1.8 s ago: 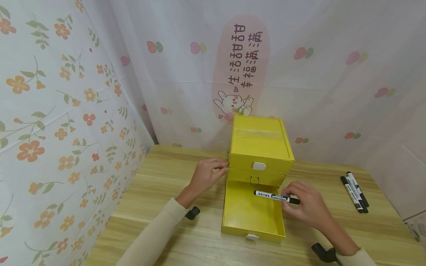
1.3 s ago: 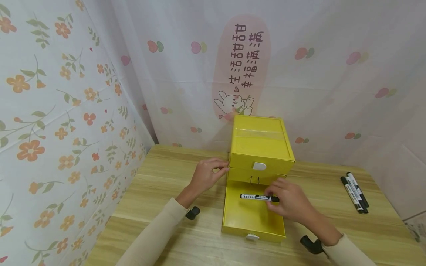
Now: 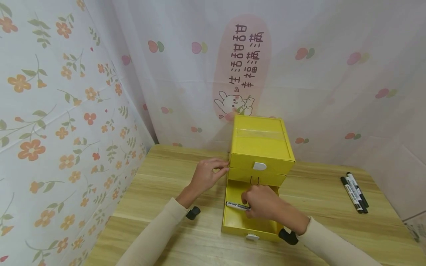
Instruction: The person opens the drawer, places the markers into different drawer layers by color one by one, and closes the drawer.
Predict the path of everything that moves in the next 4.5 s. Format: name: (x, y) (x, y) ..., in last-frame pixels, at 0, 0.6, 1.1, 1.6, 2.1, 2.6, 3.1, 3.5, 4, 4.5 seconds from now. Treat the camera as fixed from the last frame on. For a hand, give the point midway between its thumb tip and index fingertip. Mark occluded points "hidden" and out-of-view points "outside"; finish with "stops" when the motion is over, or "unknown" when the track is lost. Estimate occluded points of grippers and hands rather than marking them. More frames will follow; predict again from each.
white marker with black cap: (242, 208) (242, 219) stops
right hand: (249, 211) (248, 213) (254, 206) (267, 200) (276, 201) (287, 197) (298, 194) (304, 194) (318, 190) (345, 191)

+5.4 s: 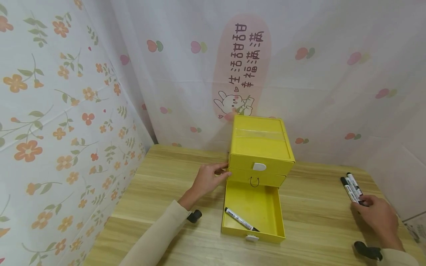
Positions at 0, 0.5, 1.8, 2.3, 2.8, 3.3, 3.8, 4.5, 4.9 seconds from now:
white marker with black cap: (351, 194) (351, 194) (340, 193) (334, 191) (328, 192) (324, 193) (318, 196) (298, 198) (281, 198)
right hand: (363, 203) (360, 203) (350, 201) (346, 199) (341, 198) (335, 198) (329, 202) (307, 204) (290, 203)

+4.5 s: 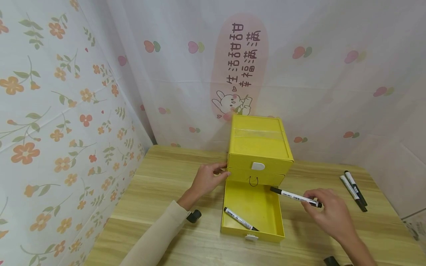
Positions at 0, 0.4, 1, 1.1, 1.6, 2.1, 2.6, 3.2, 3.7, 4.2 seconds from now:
white marker with black cap: (296, 197) (279, 197) (260, 199) (257, 199) (247, 202) (244, 210) (243, 215) (245, 218) stops
right hand: (306, 202) (289, 202) (269, 201) (267, 201) (259, 207) (260, 217) (258, 221) (266, 204) (286, 193) (306, 184)

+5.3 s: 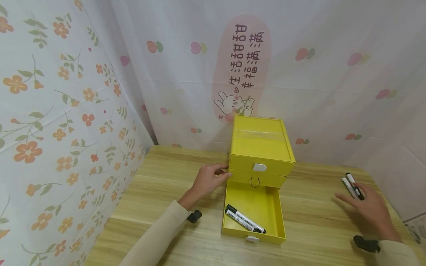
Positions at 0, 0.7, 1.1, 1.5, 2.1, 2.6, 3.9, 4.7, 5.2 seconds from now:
white marker with black cap and white end: (352, 192) (354, 195) (351, 195) (347, 193) (345, 188) (337, 184) (312, 192) (288, 201) (268, 199)
right hand: (352, 188) (356, 195) (356, 196) (356, 197) (353, 193) (343, 189) (320, 197) (294, 204) (276, 203)

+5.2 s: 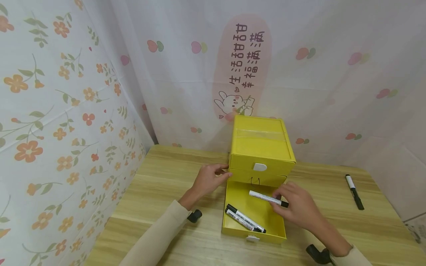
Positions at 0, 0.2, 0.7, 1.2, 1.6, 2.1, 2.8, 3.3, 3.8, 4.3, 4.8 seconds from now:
white marker with black cap and white end: (269, 199) (262, 200) (251, 202) (248, 206) (246, 208) (246, 212) (248, 215) stops
right hand: (276, 202) (269, 203) (259, 206) (255, 209) (255, 211) (254, 214) (257, 216) (262, 212) (272, 206) (290, 195) (304, 188)

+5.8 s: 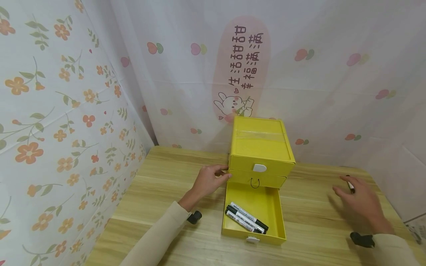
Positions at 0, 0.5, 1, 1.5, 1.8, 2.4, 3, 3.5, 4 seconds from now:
black and white marker: (351, 188) (351, 188) (351, 188) (355, 191) (354, 191) (347, 189) (340, 184) (328, 183) (320, 182)
right hand: (340, 183) (357, 188) (359, 190) (357, 194) (359, 196) (355, 195) (348, 191) (336, 191) (329, 189)

